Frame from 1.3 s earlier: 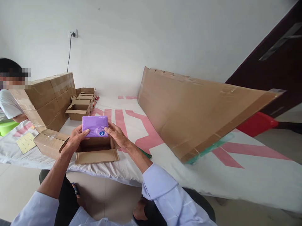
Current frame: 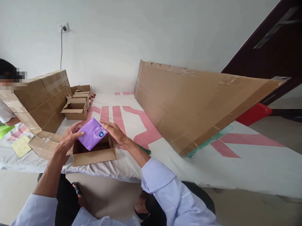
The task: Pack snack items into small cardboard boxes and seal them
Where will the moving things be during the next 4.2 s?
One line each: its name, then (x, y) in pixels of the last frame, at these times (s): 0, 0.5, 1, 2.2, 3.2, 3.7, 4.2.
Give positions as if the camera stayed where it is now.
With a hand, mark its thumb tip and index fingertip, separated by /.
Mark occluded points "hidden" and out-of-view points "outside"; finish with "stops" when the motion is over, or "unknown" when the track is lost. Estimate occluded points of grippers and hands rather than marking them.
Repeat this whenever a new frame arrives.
purple soft packet: (92, 134) (90, 129) (92, 132) (92, 125) (119, 118) (107, 123) hidden
small open cardboard box: (94, 151) (94, 151) (94, 151) (94, 151) (93, 144) (82, 122) (70, 125)
left hand: (84, 132)/(84, 123) (91, 139)/(91, 127) (84, 133)/(85, 129) (87, 133)/(88, 132) (93, 157)/(97, 158) (73, 133)/(75, 136) (62, 132)/(64, 134)

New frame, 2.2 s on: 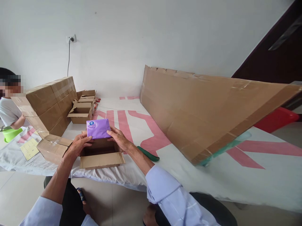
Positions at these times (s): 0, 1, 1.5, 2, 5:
purple soft packet: (99, 129) (126, 122) (113, 127) hidden hidden
small open cardboard box: (101, 153) (100, 148) (89, 126) (76, 129) (82, 115)
green utility knife: (149, 155) (149, 155) (149, 155) (149, 155) (143, 149)
left hand: (94, 137)/(95, 136) (100, 161)/(104, 162) (80, 136)/(81, 139) (68, 135)/(70, 137) (92, 120)/(87, 120)
right hand: (106, 131)/(103, 126) (130, 126)/(134, 126) (115, 130)/(118, 126) unknown

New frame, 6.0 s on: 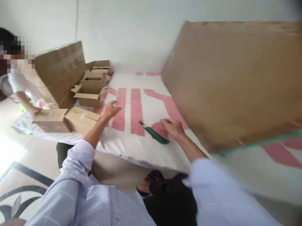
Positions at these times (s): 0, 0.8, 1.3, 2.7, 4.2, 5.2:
small taped cardboard box: (83, 121) (97, 126) (111, 131) stops
green utility knife: (154, 133) (151, 129) (134, 118) (110, 117) (124, 117) (125, 116)
left hand: (89, 120)/(89, 113) (89, 119)/(88, 119) (94, 125)/(94, 120) (95, 127)/(97, 124) (95, 128)/(98, 123) (96, 127)/(99, 122)
right hand: (151, 117)/(150, 119) (155, 133)/(153, 133) (139, 123)/(137, 130) (115, 117)/(117, 122) (130, 117)/(129, 122) (130, 116)/(128, 120)

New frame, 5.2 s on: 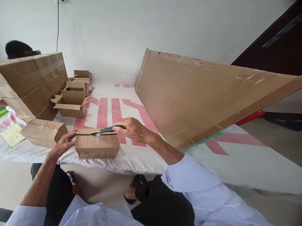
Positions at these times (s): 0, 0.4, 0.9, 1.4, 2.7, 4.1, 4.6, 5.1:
small taped cardboard box: (97, 144) (97, 144) (97, 141) (98, 143) (101, 145) (105, 145) (103, 148) (103, 148)
green utility knife: (109, 129) (116, 131) (138, 140) (144, 150) stops
green and clear snack bag: hidden hidden (98, 138) (98, 138) (98, 138) (106, 122) (99, 115) (89, 99)
left hand: (81, 141)/(84, 135) (81, 141)/(85, 133) (81, 151)/(82, 125) (82, 151)/(83, 126) (84, 154)/(85, 126) (89, 151)/(86, 122) (99, 136)/(98, 123) (88, 118)/(88, 112)
right hand: (114, 128)/(112, 132) (121, 129)/(121, 133) (142, 144)/(140, 141) (112, 140)/(113, 129) (125, 138)/(118, 133) (117, 100)/(117, 109) (108, 86)/(107, 94) (96, 114)/(93, 114)

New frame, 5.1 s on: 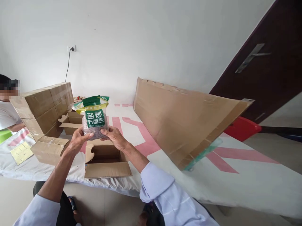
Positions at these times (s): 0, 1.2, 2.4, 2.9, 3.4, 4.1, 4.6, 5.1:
small taped cardboard box: (106, 160) (106, 160) (110, 160) (110, 161) (105, 158) (111, 166) (117, 166) (119, 163)
green and clear snack bag: (95, 118) (95, 126) (105, 128) (89, 135) (75, 134) (79, 125) (82, 120) (86, 116)
left hand: (94, 133)/(94, 128) (95, 132)/(94, 132) (90, 146)/(90, 143) (88, 143)/(89, 142) (87, 139)/(74, 134) (87, 127)/(75, 125) unknown
right hand: (100, 130)/(98, 130) (96, 131)/(98, 134) (113, 135)/(115, 133) (100, 139)/(100, 136) (84, 136)/(84, 133) (119, 150)/(117, 147) (126, 149)/(121, 150) (128, 147)/(125, 145)

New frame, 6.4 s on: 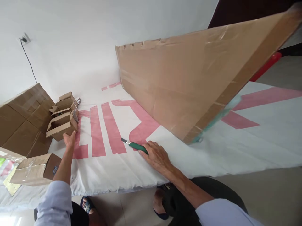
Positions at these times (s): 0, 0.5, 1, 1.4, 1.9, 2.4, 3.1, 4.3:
small taped cardboard box: (35, 170) (35, 170) (35, 170) (45, 173) (70, 169) (83, 170) (83, 175) (81, 177)
green utility knife: (135, 146) (136, 146) (136, 148) (137, 149) (137, 149) (119, 145) (69, 168) (60, 171)
right hand: (142, 150)/(143, 151) (142, 150)/(143, 151) (142, 151)/(144, 152) (142, 152)/(144, 150) (143, 151)/(144, 150) (125, 149)/(130, 153) (84, 163)/(90, 161) (79, 161)/(85, 163)

